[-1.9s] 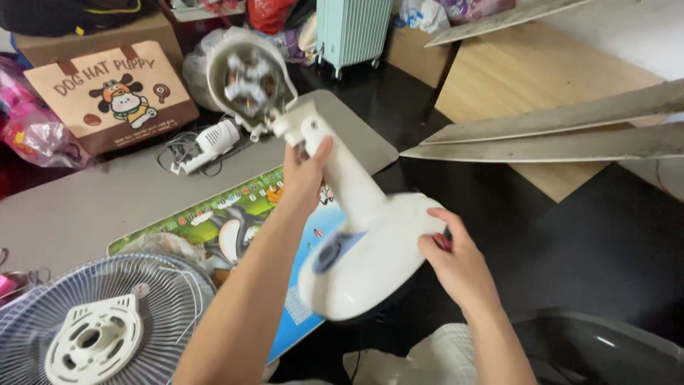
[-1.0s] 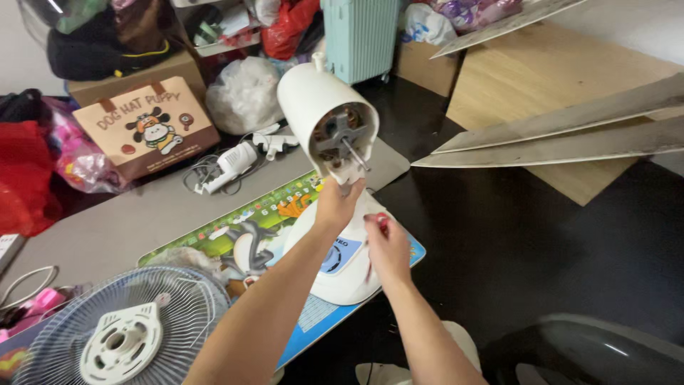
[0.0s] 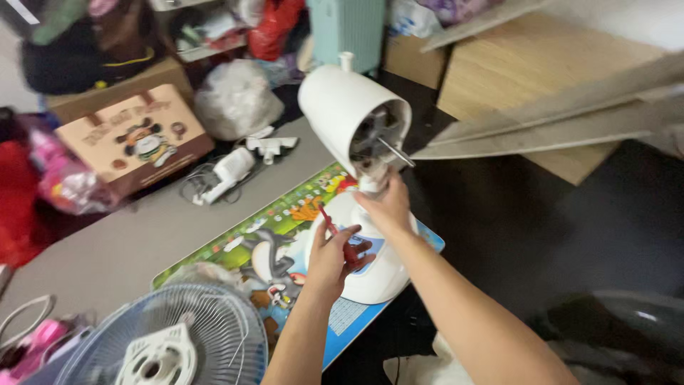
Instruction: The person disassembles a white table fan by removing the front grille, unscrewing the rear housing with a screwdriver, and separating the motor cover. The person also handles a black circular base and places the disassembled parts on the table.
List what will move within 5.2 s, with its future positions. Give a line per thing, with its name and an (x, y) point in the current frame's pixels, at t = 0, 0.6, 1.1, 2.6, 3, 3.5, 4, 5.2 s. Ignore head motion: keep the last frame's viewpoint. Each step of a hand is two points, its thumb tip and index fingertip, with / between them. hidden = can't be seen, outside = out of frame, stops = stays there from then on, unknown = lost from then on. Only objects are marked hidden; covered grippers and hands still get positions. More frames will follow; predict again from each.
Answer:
white fan body with motor and base: (370, 187) (413, 185) (518, 196) (494, 241) (474, 254) stops
red screwdriver: (337, 235) (373, 219) (447, 209) (446, 212) (414, 208) (338, 237) (243, 313) (200, 335)
white wire fan grille: (155, 364) (155, 364) (155, 364) (155, 364) (155, 364) (155, 364) (155, 364) outside
left hand: (345, 231)/(335, 220) (382, 220)/(380, 213) (456, 212)/(448, 203) (457, 216)/(447, 212) (424, 216)/(417, 207) (349, 240)/(346, 242) (259, 323)/(267, 315) outside
right hand: (356, 194)/(383, 167) (398, 175)/(420, 154) (513, 179)/(545, 166) (490, 230)/(517, 225) (459, 275)/(470, 277) (403, 273)/(396, 261) (340, 347)/(333, 326) (179, 382)/(202, 356)

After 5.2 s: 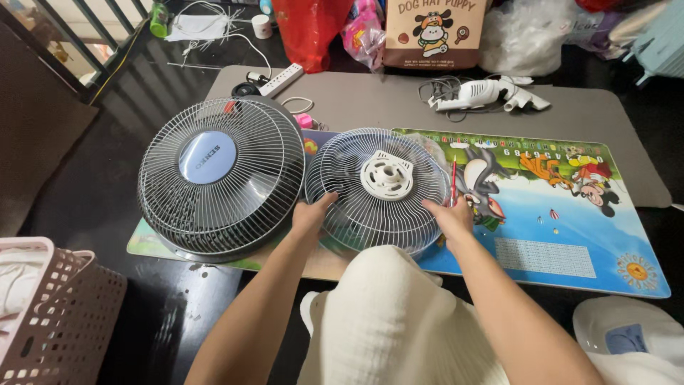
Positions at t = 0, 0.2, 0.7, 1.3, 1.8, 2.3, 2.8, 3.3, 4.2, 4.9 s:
red screwdriver: (454, 187) (457, 180) (496, 175) outside hidden hidden hidden outside outside outside
white wire fan grille: (385, 180) (383, 177) (405, 158) (640, 164) outside outside outside outside outside hidden
left hand: (334, 194)/(317, 203) (331, 190)/(308, 195) (343, 170)/(330, 171) (577, 156)/(547, 171) outside outside outside outside outside outside
right hand: (424, 204)/(442, 201) (428, 197)/(447, 200) (459, 186)/(480, 192) outside unknown

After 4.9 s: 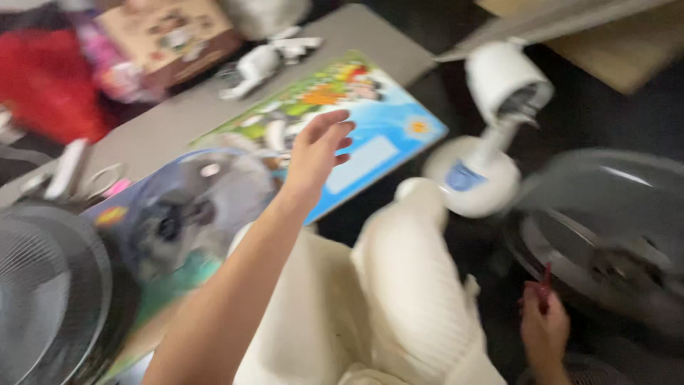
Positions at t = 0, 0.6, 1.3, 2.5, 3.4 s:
red screwdriver: (545, 287) (241, 162) (239, 183) (256, 144) (231, 174)
translucent gray fan blade: (198, 214) (198, 214) (193, 211) (206, 178) (191, 211)
black plastic locking nut: (168, 228) (168, 228) (168, 228) (147, 229) (164, 225)
left hand: (343, 128)/(347, 116) (120, 301)/(119, 294) (161, 268)/(171, 270) (136, 229)/(111, 231) (147, 233)/(120, 231)
right hand: (531, 286)/(528, 293) (241, 177)/(251, 182) (235, 194)/(246, 192) (250, 162)/(255, 161) (228, 190)/(237, 190)

